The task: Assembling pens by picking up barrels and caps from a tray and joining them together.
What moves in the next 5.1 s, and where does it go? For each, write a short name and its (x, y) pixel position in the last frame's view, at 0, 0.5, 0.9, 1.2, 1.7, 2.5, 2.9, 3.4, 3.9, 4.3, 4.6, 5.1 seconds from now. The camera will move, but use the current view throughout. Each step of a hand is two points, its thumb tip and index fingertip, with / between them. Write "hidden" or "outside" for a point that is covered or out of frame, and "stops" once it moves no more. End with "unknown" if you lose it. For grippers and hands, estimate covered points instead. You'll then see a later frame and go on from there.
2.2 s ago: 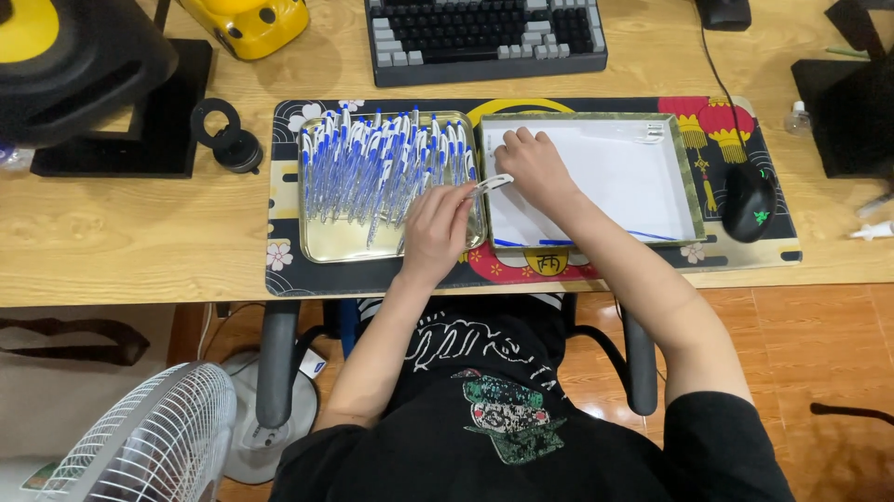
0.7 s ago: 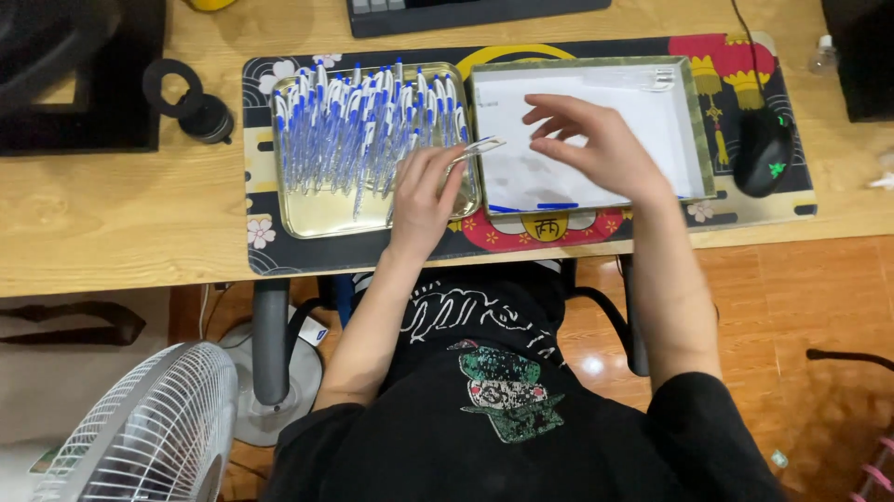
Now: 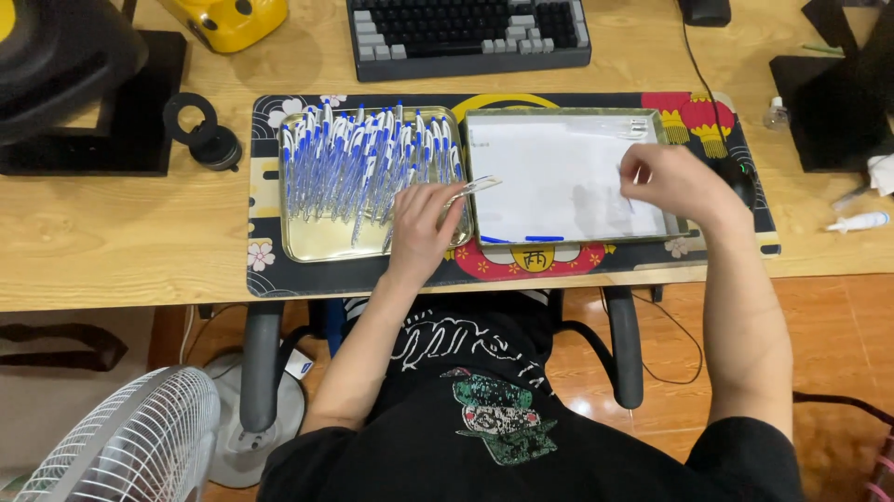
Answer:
thin blue ink refill: (629, 199) (580, 182) (579, 155) (556, 169) (547, 159) hidden hidden hidden hidden hidden hidden hidden
blue pen plunger cap: (496, 241) (496, 241) (496, 241) (496, 241) (496, 241) (496, 241) (493, 240) (497, 224) (529, 177) (525, 170) stops
right hand: (627, 189)/(623, 187) (577, 183)/(582, 174) (575, 167)/(569, 149) (575, 157)/(570, 149) (574, 151)/(577, 138) (501, 235)/(503, 219) (493, 240)/(492, 229) (501, 230)/(498, 223) (531, 172)/(534, 155) (533, 165)/(539, 153) stops

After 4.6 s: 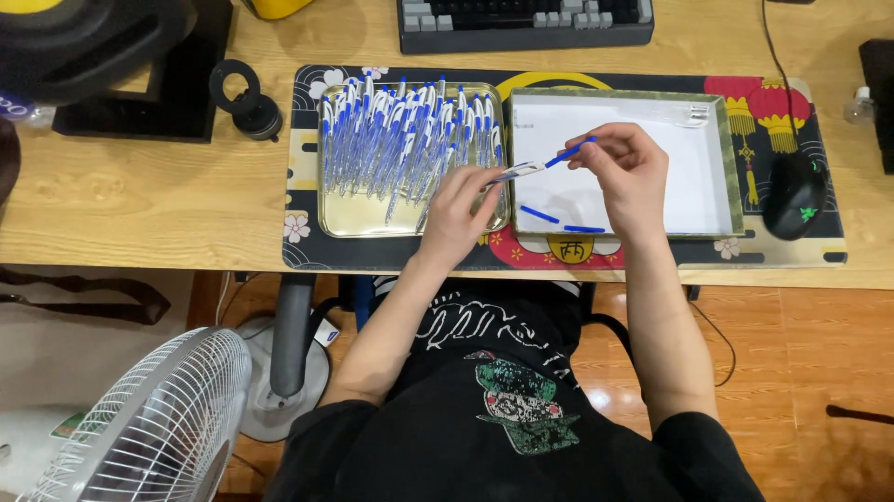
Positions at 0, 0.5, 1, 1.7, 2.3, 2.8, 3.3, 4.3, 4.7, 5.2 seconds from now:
blue pen plunger cap: (570, 152) (568, 153) (563, 159) (564, 166) (556, 163) (539, 176) (545, 182) (540, 170) stops
right hand: (581, 144)/(589, 135) (583, 144)/(588, 135) (573, 155)/(579, 148) (568, 168)/(564, 162) (571, 191)/(567, 155) (579, 212)/(571, 179) (571, 213)/(562, 180) outside outside (580, 248)/(561, 231)

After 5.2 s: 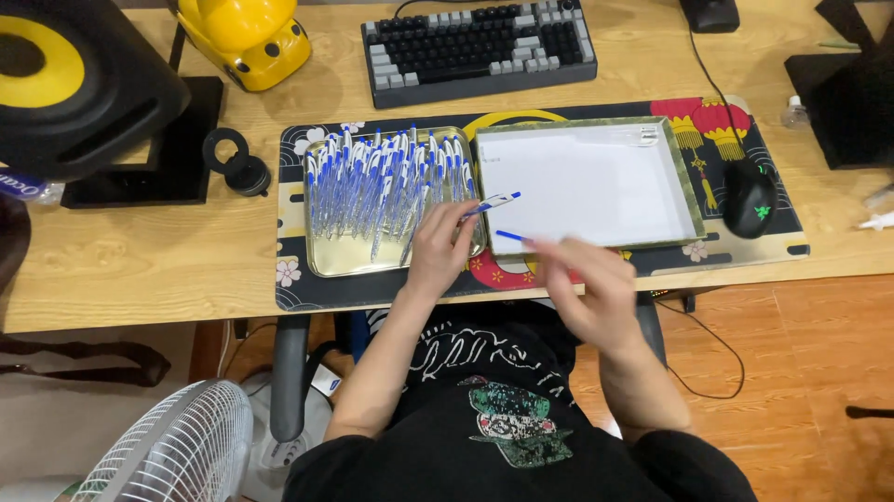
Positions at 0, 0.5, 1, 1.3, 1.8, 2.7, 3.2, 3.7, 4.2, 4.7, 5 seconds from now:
clear pen barrel with white clip: (479, 208) (473, 212) (470, 201) (427, 184) hidden hidden hidden hidden hidden hidden hidden
clear pen barrel with white clip: hidden hidden hidden hidden (625, 135) (477, 190) (470, 179) (470, 180) (471, 179) (481, 197) (488, 196)
small metal spring: hidden hidden hidden hidden hidden hidden hidden (486, 146) (495, 149) (527, 175) (524, 174)
left hand: (475, 216)/(479, 203) (476, 217)/(481, 201) (466, 209)/(470, 195) (431, 188)/(425, 176) (441, 197)/(443, 184) (463, 204)/(467, 191) (455, 203)/(455, 193) (459, 204)/(457, 194) (460, 205)/(457, 194) (466, 213)/(468, 200) (468, 213)/(472, 198)
right hand: (541, 260)/(520, 246) (522, 232)/(510, 198) (566, 221)/(556, 197) (593, 206)/(578, 197) (618, 150)/(618, 138) (498, 171)/(489, 166) (504, 159)/(495, 142) (490, 164)/(480, 149) (496, 159)/(498, 159) (538, 165)/(537, 153) (527, 171)/(529, 158)

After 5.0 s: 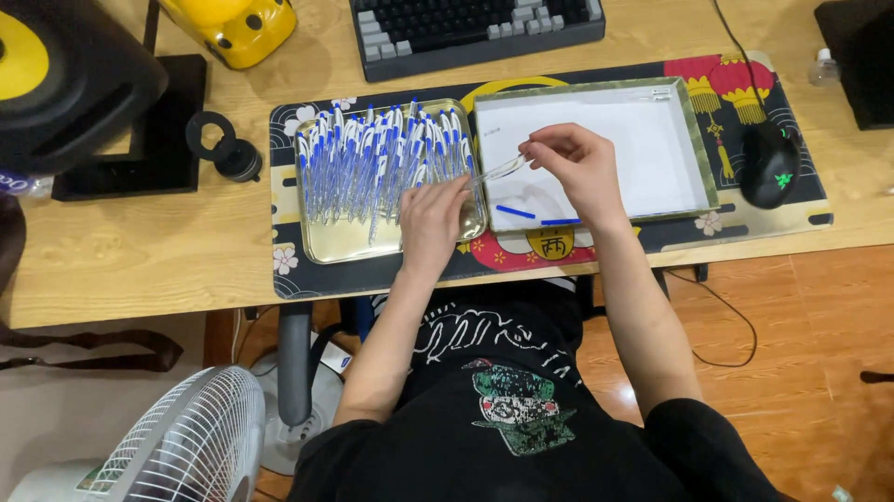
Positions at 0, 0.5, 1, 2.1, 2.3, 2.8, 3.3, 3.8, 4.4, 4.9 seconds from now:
thin blue ink refill: hidden hidden hidden hidden (636, 213) (658, 193) (575, 155) (553, 154) hidden hidden
blue pen plunger cap: (515, 212) (515, 212) (515, 212) (515, 212) (515, 212) (515, 212) (515, 212) (515, 212) (524, 206) (536, 135)
thin blue ink refill: hidden hidden hidden hidden hidden (655, 201) (635, 204) stops
right hand: (528, 149)/(529, 134) (525, 151)/(524, 138) (517, 153)/(519, 140) (642, 209)/(645, 217) (633, 220)/(635, 213) (655, 199)/(655, 198) (577, 157)/(561, 157) (543, 166)/(531, 155) (516, 209)/(503, 187) (547, 128)/(540, 121)

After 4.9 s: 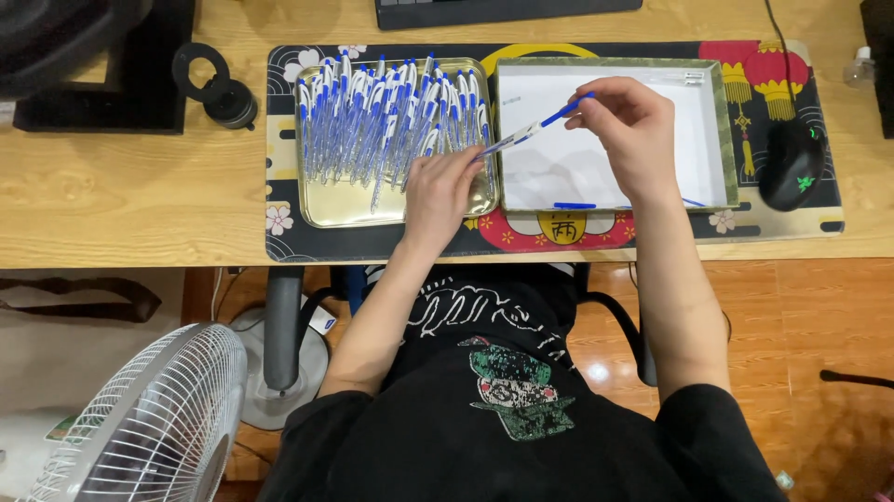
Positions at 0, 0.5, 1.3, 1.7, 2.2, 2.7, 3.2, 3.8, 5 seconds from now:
clear pen barrel with white clip: (497, 146) (498, 147) (501, 149) (499, 144) (511, 156) (514, 155) (510, 145) (510, 152) hidden
blue pen plunger cap: (566, 110) (566, 106) (556, 128) (542, 120) (547, 143) (552, 138) (542, 123) (547, 133) hidden
left hand: (481, 169)/(484, 147) (478, 171)/(482, 149) (479, 168)/(484, 152) (479, 168)/(482, 150) (486, 175)/(497, 155) (492, 176)/(498, 159) (488, 171)/(494, 155) (491, 174)/(495, 157) (462, 153)/(460, 152)
right hand: (583, 103)/(577, 95) (579, 98)/(576, 88) (555, 131)/(553, 118) (553, 139)/(558, 99) (506, 166)/(506, 136) (514, 152)/(509, 159) (525, 151)/(548, 102) (514, 152)/(534, 111) (641, 89)/(637, 81)

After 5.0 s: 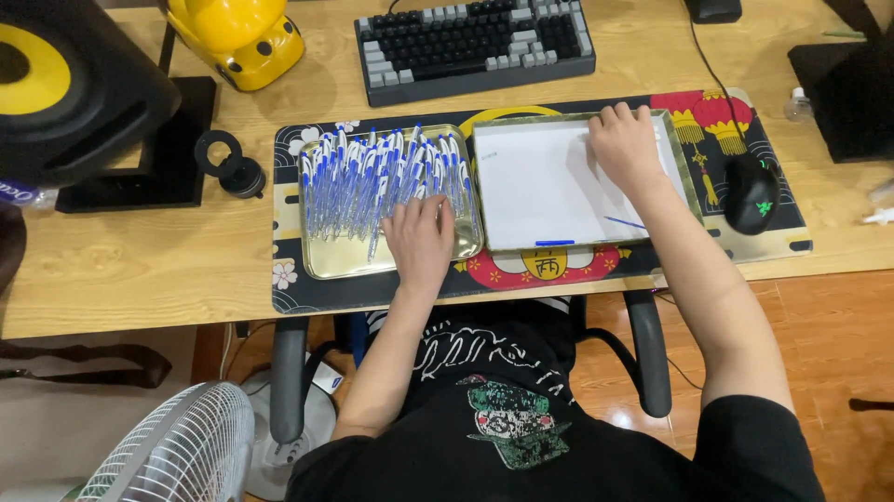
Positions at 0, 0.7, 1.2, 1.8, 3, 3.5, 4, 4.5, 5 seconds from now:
clear pen barrel with white clip: (622, 125) (417, 207) (434, 215) (462, 219) stops
thin blue ink refill: (636, 224) (636, 224) (636, 224) (636, 224) (636, 172) (581, 167) (537, 192) (523, 192) (509, 205)
small metal spring: (489, 155) (489, 164) (489, 170) (494, 208) hidden hidden hidden hidden hidden
left hand: (446, 203)/(445, 202) (432, 203)/(446, 203) (460, 215)/(464, 213) (470, 222)/(471, 200) (478, 228)/(475, 203) (478, 226)/(474, 202) (474, 222)/(463, 208) stops
right hand: (604, 138)/(599, 132) (506, 169)/(495, 141) (501, 185)/(499, 183) (504, 198)/(502, 175) (626, 173)/(631, 162) (586, 171)/(583, 158) (539, 192)/(535, 181) (526, 192)/(524, 179) (504, 214)/(502, 202)

